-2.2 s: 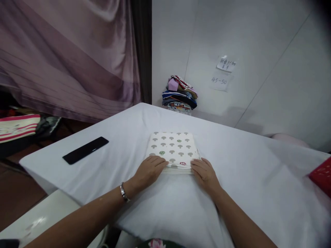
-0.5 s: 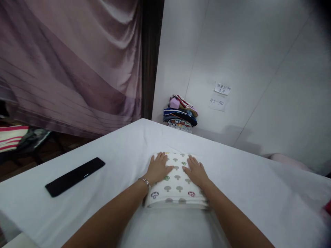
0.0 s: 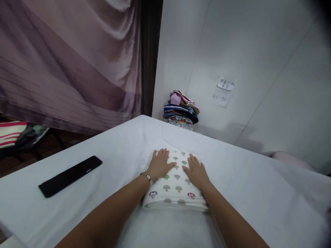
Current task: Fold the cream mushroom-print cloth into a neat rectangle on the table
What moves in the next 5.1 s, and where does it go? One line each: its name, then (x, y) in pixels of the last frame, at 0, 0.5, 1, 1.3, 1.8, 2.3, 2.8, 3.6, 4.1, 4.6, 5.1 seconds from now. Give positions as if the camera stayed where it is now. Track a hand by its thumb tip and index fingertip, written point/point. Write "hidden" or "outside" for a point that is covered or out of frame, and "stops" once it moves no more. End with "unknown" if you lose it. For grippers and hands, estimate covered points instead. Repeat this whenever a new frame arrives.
folded cream mushroom-print cloth: (175, 179) (177, 178) (188, 177) stops
left hand: (175, 163)/(170, 152) (158, 161)/(151, 158) (175, 156)/(169, 148) (170, 158)/(167, 155) (157, 189)/(164, 175) (158, 181)/(163, 170) (160, 180)/(161, 167) (155, 182)/(162, 170) (156, 181)/(163, 171) (159, 177)/(163, 172) (159, 177)/(163, 172)

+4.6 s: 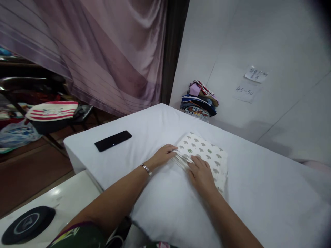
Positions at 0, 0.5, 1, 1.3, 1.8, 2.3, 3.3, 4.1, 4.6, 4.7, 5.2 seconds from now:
left hand: (175, 153)/(179, 150) (175, 153)/(178, 150) (175, 153)/(178, 150) (175, 153)/(178, 150) (174, 155)/(181, 153) (174, 156)/(182, 157) (196, 171)/(199, 163) (196, 171)/(199, 164) (197, 153)/(196, 146) (193, 151)/(192, 143) (192, 151)/(191, 143)
right hand: (190, 169)/(188, 165) (187, 164)/(186, 164) (187, 164)/(186, 166) (186, 165)/(185, 167) (198, 172)/(190, 161) (204, 178)/(191, 167) (210, 186)/(204, 174) (222, 189)/(213, 181) (221, 190)/(213, 182) (221, 190)/(213, 182) (211, 179)/(209, 164)

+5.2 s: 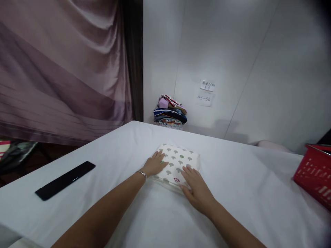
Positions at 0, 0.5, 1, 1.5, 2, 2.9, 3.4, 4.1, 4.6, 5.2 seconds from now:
folded cream mushroom-print cloth: (175, 166) (175, 166) (174, 168) (176, 171) (177, 173) (175, 178) (187, 171) (186, 169) (184, 167) (186, 170)
left hand: (167, 163)/(166, 155) (168, 163)/(166, 155) (162, 157)/(156, 155) (168, 152)/(166, 144) (172, 187)/(172, 172) (158, 166)/(152, 163) (172, 157)/(166, 151) (170, 172)/(163, 175) (167, 173)/(162, 176) (166, 175)/(159, 176)
right hand: (183, 186)/(180, 172) (180, 164)/(186, 157) (186, 155)/(187, 151) (193, 171)/(193, 169) (193, 180)/(196, 168) (193, 169)/(199, 162) (203, 166)/(211, 158) (184, 182)/(182, 181) (183, 188)/(178, 182) (209, 175)/(212, 176)

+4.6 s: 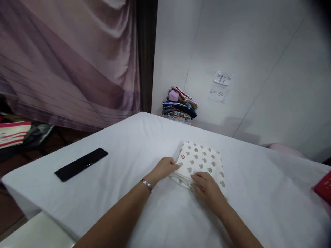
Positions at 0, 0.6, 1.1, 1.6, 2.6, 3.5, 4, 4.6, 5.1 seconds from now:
left hand: (179, 167)/(174, 169) (177, 169)/(170, 170) (177, 168)/(172, 168) (176, 168)/(171, 169) (173, 171)/(171, 170) (173, 173)/(170, 171) (173, 172)/(170, 171) (195, 170)/(192, 159) (196, 171)/(192, 159)
right hand: (195, 185)/(190, 178) (223, 174)/(224, 175) (220, 181)/(224, 171) (219, 185)/(223, 172) (177, 152)/(178, 145) (182, 146)/(184, 141) (180, 154)/(182, 147) (202, 150)/(204, 145) (209, 150)/(208, 147)

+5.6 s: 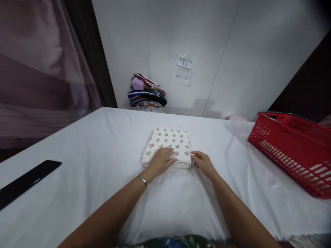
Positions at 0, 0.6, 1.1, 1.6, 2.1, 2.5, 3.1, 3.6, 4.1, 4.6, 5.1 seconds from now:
left hand: (175, 159)/(176, 153) (180, 161)/(182, 160) (180, 164)/(183, 159) (182, 163)/(185, 162) (182, 159)/(183, 161) (183, 160)/(183, 162) (184, 164)/(184, 161) (185, 166)/(185, 161) (183, 165)/(184, 162) (169, 164)/(169, 163) (160, 164)/(163, 161)
right hand: (192, 156)/(190, 154) (187, 166)/(186, 159) (189, 166)/(186, 159) (189, 166)/(186, 159) (188, 164)/(186, 160) (188, 164)/(187, 161) (191, 164)/(188, 164) (190, 166)/(187, 165) (189, 166)/(188, 165) (191, 167)/(188, 165) (188, 166)/(183, 162)

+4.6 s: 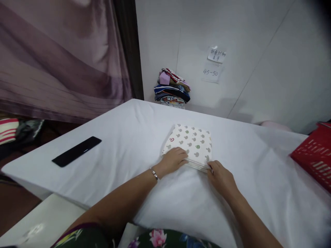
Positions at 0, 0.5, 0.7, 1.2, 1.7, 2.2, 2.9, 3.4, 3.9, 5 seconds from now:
left hand: (187, 162)/(188, 160) (179, 159)/(182, 157) (180, 159)/(182, 157) (181, 160)/(183, 157) (181, 159)/(183, 157) (181, 159)/(184, 158) (180, 158)/(184, 159) (179, 161)/(182, 163) (186, 161)/(182, 163) (181, 143)/(180, 135)
right hand: (210, 170)/(207, 167) (207, 168)/(203, 162) (208, 167)/(204, 163) (198, 163)/(195, 160) (199, 163)/(195, 161) (197, 163)/(195, 162) (198, 163)/(195, 161) (196, 166)/(193, 164) (196, 166)/(192, 165) (187, 153)/(188, 145)

